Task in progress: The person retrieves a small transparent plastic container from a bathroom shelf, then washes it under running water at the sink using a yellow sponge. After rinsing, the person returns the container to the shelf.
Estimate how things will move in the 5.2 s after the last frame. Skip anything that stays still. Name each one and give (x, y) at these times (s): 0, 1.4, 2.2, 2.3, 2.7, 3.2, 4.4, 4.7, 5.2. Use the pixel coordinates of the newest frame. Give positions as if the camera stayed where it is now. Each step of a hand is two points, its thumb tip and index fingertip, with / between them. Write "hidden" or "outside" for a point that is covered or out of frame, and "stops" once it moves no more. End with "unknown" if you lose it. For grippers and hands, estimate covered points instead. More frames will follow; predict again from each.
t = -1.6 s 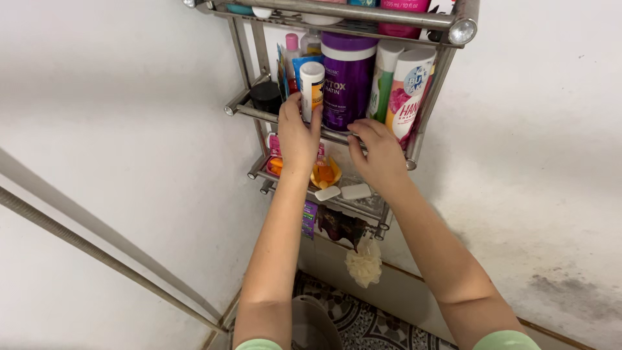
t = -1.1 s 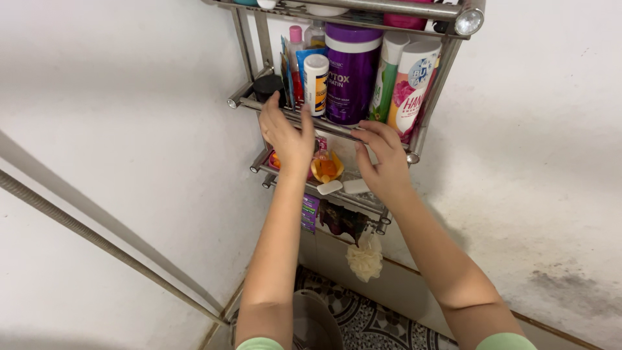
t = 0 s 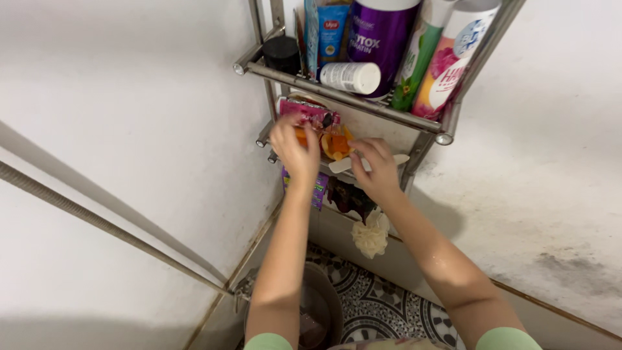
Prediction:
small white soap bar: (341, 165) (361, 142) (355, 130) (351, 118) (342, 125) (333, 133) (333, 133) (333, 133) (347, 138)
larger white soap bar: (397, 159) (397, 159) (397, 159) (397, 159) (360, 123) (365, 135) (330, 129) (342, 147) (380, 136)
left hand: (307, 126)/(296, 115) (372, 146)/(358, 135) (355, 140)/(350, 136) (350, 134)/(347, 129) (363, 148)/(357, 131) (372, 159)/(382, 157) (354, 160)/(351, 151) (357, 159)/(352, 153) (347, 152)/(348, 141)
right hand: (354, 155)/(352, 144) (388, 133)/(386, 127) (369, 141)/(364, 132) (373, 127)/(368, 111) (397, 155)/(389, 140) (400, 165)/(399, 156) (361, 159)/(364, 142) (362, 166)/(368, 153) (389, 148)/(401, 135)

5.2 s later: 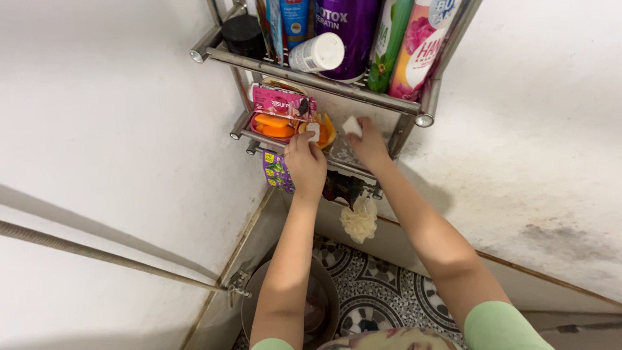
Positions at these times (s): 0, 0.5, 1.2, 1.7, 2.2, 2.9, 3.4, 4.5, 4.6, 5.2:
small white soap bar: (312, 131) hidden hidden (337, 110) (337, 110) (337, 110) (337, 110) (337, 110) (337, 110) hidden
larger white soap bar: (352, 126) (343, 122) (330, 115) (347, 104) (347, 104) (347, 104) (347, 104) (347, 104) (347, 104) hidden
transparent plastic container: (347, 152) (347, 152) (347, 152) (347, 152) (347, 152) (372, 131) (378, 129) (347, 287) (336, 322) outside
left hand: (311, 145)/(311, 133) (354, 145)/(339, 117) (333, 128)/(314, 115) (338, 127)/(334, 115) (353, 125)/(347, 111) (344, 144)/(340, 140) (343, 147)/(338, 143) (308, 257)/(315, 241) (303, 286)/(305, 266) outside
right hand: (350, 133)/(358, 119) (346, 120)/(342, 103) (342, 126)/(338, 107) (358, 130)/(354, 119) (366, 110)/(362, 107) (372, 124)/(378, 126) (362, 117)/(374, 129) (302, 231)/(327, 232) (298, 259)/(307, 252) outside

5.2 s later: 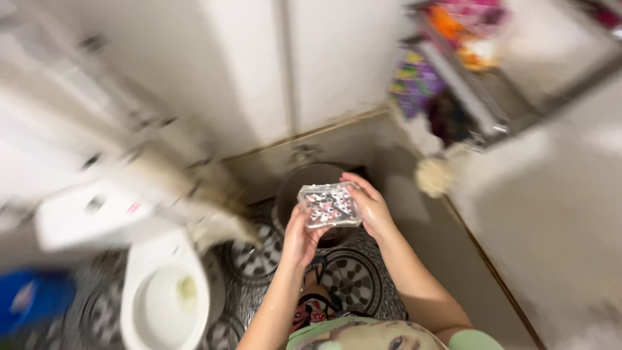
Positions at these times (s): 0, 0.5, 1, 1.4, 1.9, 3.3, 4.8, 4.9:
transparent plastic container: (330, 205) (187, 256) (92, 231) (62, 163) (72, 74) outside outside outside
left hand: (308, 209)/(313, 196) (202, 252)/(210, 237) (123, 240)/(133, 228) (95, 181)/(109, 174) (99, 102)/(113, 99) outside outside/(96, 3) outside/(95, 3)
right hand: (350, 187)/(343, 177) (243, 212)/(235, 208) (159, 198)/(154, 200) (136, 149)/(130, 154) (135, 76)/(129, 82) outside (66, 1)/outside outside

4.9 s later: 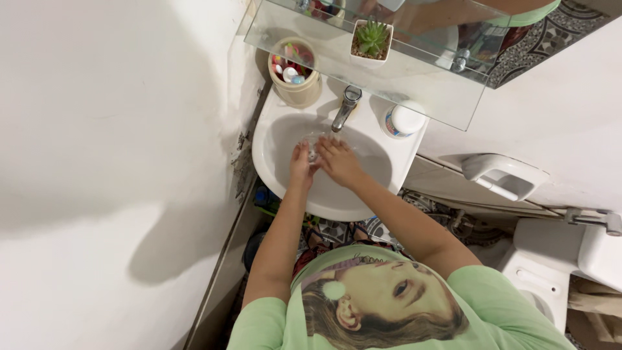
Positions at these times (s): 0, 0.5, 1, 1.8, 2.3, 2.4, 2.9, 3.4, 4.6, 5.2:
transparent plastic container: (321, 149) (322, 148) (321, 147) (334, 153) (327, 162) (330, 160) (332, 156) (356, 148) stops
left hand: (305, 141)/(309, 141) (305, 143)/(301, 138) (305, 146)/(297, 136) (322, 144)/(325, 139) (318, 146)/(319, 143) (318, 148)/(320, 144) (318, 150)/(320, 147) (275, 177)/(275, 175) (297, 206)/(293, 206) (292, 211)/(288, 209)
right hand: (317, 164)/(315, 146) (329, 171)/(324, 164) (340, 152)/(345, 145) (346, 141)/(344, 142) (328, 154)/(327, 148) (330, 150)/(329, 145) (341, 143)/(341, 140) (316, 159)/(314, 158) (317, 194)/(317, 185) (323, 190)/(325, 184)

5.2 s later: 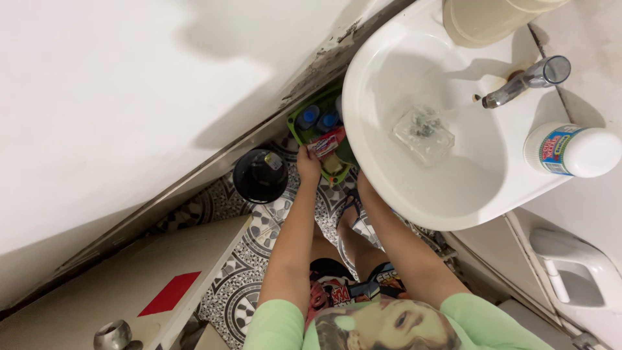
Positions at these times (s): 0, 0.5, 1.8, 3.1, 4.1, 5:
transparent plastic container: (424, 135) (424, 135) (378, 131) (372, 114) stops
yellow and green sponge: (346, 153) (325, 169) (419, 147) (434, 127) (429, 135) (430, 138)
left hand: (311, 146)/(307, 141) (310, 151)/(305, 145) (400, 128)/(396, 123) (403, 142)/(401, 109) (411, 140)/(415, 116) (398, 129)/(404, 104)
right hand: (362, 151)/(368, 147) (338, 170)/(330, 167) (410, 163)/(422, 145) (436, 133)/(452, 116) (435, 134)/(450, 116) (435, 141)/(444, 123)

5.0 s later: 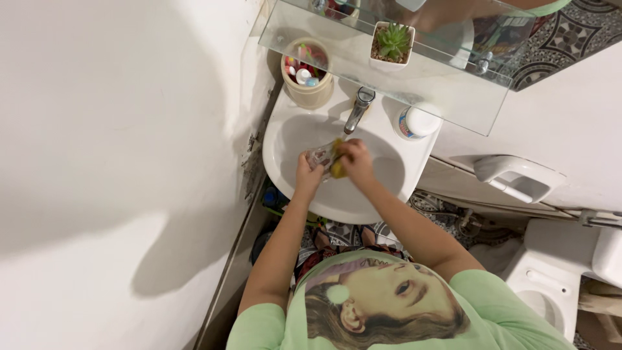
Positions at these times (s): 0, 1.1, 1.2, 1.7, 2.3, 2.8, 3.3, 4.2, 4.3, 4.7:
transparent plastic container: (323, 159) (329, 158) (329, 162) (329, 162) (331, 161) (331, 165) (334, 164) (334, 162) (330, 165) (335, 160)
yellow and green sponge: (338, 158) (340, 156) (337, 170) (340, 168) (343, 171) (343, 173) (347, 171) (345, 170) (338, 172) (353, 179)
left hand: (321, 166)/(315, 151) (317, 142)/(319, 146) (318, 143)/(322, 147) (318, 145)/(321, 149) (320, 142)/(322, 144) (321, 144)/(326, 146) (324, 143)/(327, 147) (326, 144)/(330, 149) (325, 144)/(330, 148) (328, 143)/(324, 146)
right hand: (343, 158)/(337, 147) (335, 158)/(333, 152) (331, 156)/(332, 152) (332, 154)/(331, 151) (334, 155)/(332, 151) (334, 160)/(327, 150) (338, 159)/(330, 153) (338, 154)/(337, 151) (332, 154)/(331, 150) (340, 168)/(337, 165)

